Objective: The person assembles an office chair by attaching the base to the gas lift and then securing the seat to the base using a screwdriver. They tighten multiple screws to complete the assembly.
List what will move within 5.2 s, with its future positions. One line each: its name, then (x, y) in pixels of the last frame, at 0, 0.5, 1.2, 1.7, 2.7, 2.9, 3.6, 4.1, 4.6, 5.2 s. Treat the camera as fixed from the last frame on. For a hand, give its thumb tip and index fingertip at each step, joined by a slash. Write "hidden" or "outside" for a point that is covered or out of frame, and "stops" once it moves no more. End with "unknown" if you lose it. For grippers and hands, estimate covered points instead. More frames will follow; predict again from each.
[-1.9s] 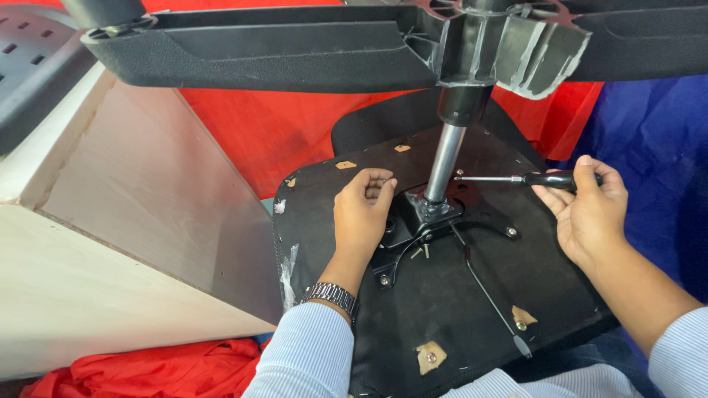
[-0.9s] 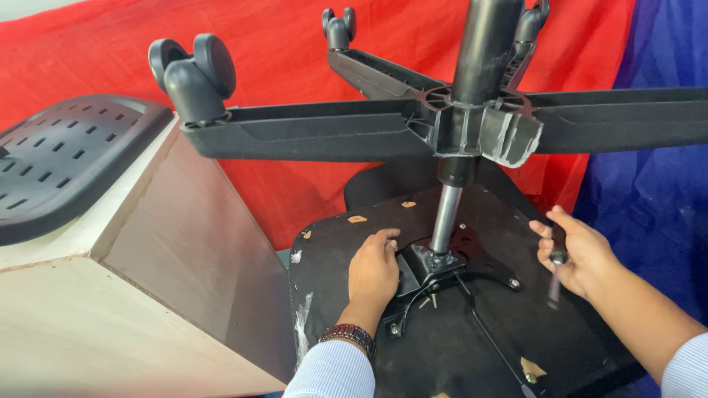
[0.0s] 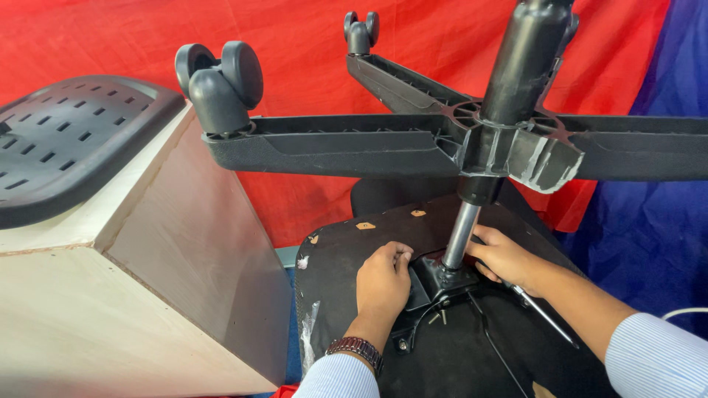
black-handled screwdriver: (518, 291) (529, 286) (500, 246) (494, 211) (502, 196) (444, 198) (531, 200) (449, 190) (408, 190) (392, 188)
left hand: (407, 255)/(408, 253) (407, 256)/(408, 257) (363, 230)/(358, 229) (367, 228)/(361, 220) (363, 229)/(359, 228) (363, 227)/(359, 224) (364, 229)/(361, 225) (357, 220)/(351, 218) (362, 223)/(361, 220) (364, 223)/(362, 220)
right hand: (459, 241)/(452, 245) (465, 246)/(455, 254) (476, 193)/(464, 205) (512, 192)/(494, 187) (511, 177)/(497, 178) (512, 180)/(514, 178) (544, 188)/(558, 197) (504, 166)/(477, 167) (418, 173)/(412, 169) (408, 184)/(401, 175)

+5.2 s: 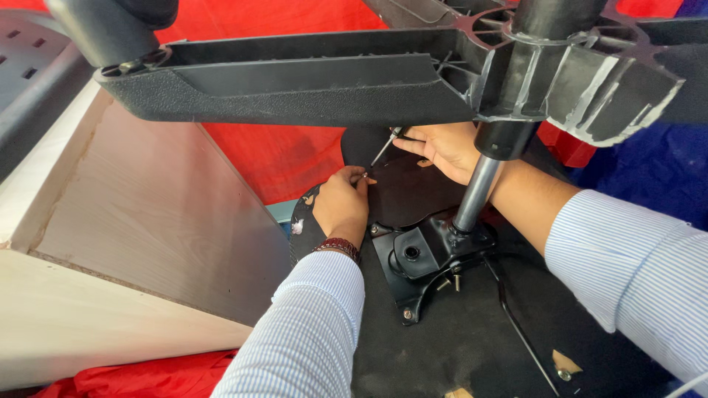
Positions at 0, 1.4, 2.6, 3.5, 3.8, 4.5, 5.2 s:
black-handled screwdriver: (395, 133) (384, 138) (573, 211) (412, 194) (401, 134) (398, 145) (382, 146)
right hand: (413, 127)/(405, 115) (396, 129)/(384, 133) (576, 210)/(620, 197) (383, 215)/(389, 182) (376, 145)/(397, 130) (399, 131)/(408, 121) (381, 134)/(389, 123)

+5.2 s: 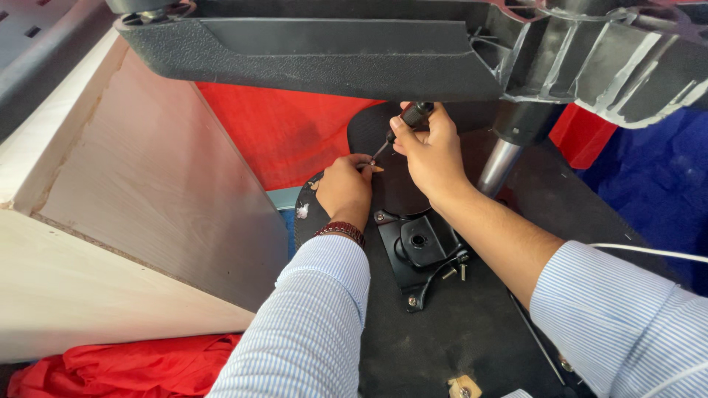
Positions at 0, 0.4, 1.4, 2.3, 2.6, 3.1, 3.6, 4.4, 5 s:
left hand: (369, 168)/(369, 163) (369, 167)/(370, 162) (371, 167)/(371, 162) (369, 168)/(369, 163) (369, 169)/(370, 164) (372, 171)/(373, 162) (386, 173)/(371, 153) (385, 98)/(412, 100) (503, 197)/(479, 203)
right hand: (394, 121)/(402, 110) (390, 117)/(401, 106) (384, 119)/(399, 97) (386, 108)/(393, 97) (375, 116)/(389, 112) (382, 109)/(387, 112) (377, 114)/(387, 104) (374, 115)/(382, 103) (378, 115)/(390, 105)

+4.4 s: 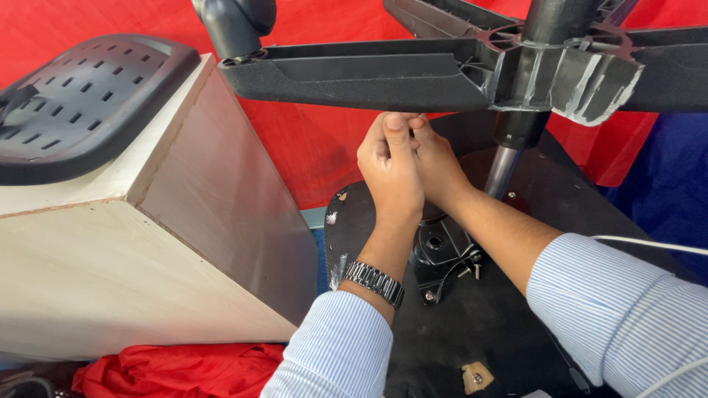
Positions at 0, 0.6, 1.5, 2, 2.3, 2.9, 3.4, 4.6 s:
left hand: (395, 115)/(419, 117) (492, 189)/(475, 198) outside (667, 234)/(651, 231) (385, 161)/(382, 157) (392, 193)/(383, 172) (392, 190)/(389, 174) (395, 194)/(389, 177)
right hand: (390, 133)/(398, 123) (394, 133)/(405, 124) (401, 131)/(408, 125) (398, 130)/(407, 126) (391, 123)/(403, 115) stops

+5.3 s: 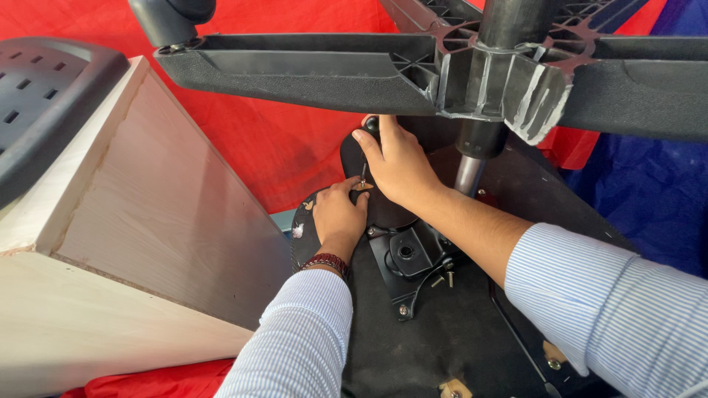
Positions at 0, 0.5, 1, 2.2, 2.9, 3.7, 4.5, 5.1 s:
right hand: (358, 134)/(368, 115) (361, 128)/(368, 118) (369, 113)/(371, 118) (373, 107)/(378, 108) (358, 119)/(361, 120) (356, 114)/(357, 125) (352, 123)/(358, 122) (357, 113)/(353, 114)

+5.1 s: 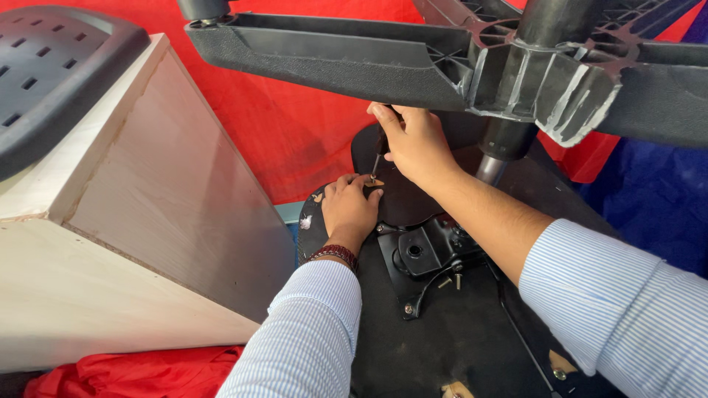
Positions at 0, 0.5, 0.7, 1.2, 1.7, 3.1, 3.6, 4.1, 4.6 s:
left hand: (380, 195)/(369, 180) (380, 194)/(370, 179) (379, 194)/(369, 179) (379, 190)/(371, 175) (382, 180)/(370, 183) (374, 181)/(360, 170) (358, 188)/(345, 161) (380, 195)/(354, 161) (380, 194)/(370, 171)
right hand: (378, 107)/(373, 109) (378, 124)/(366, 115) (382, 121)/(378, 117) (378, 119)/(382, 116) (385, 125)/(389, 110) (378, 124)/(376, 110) (380, 121)/(377, 104) (378, 116)/(381, 115) (376, 133)/(372, 115)

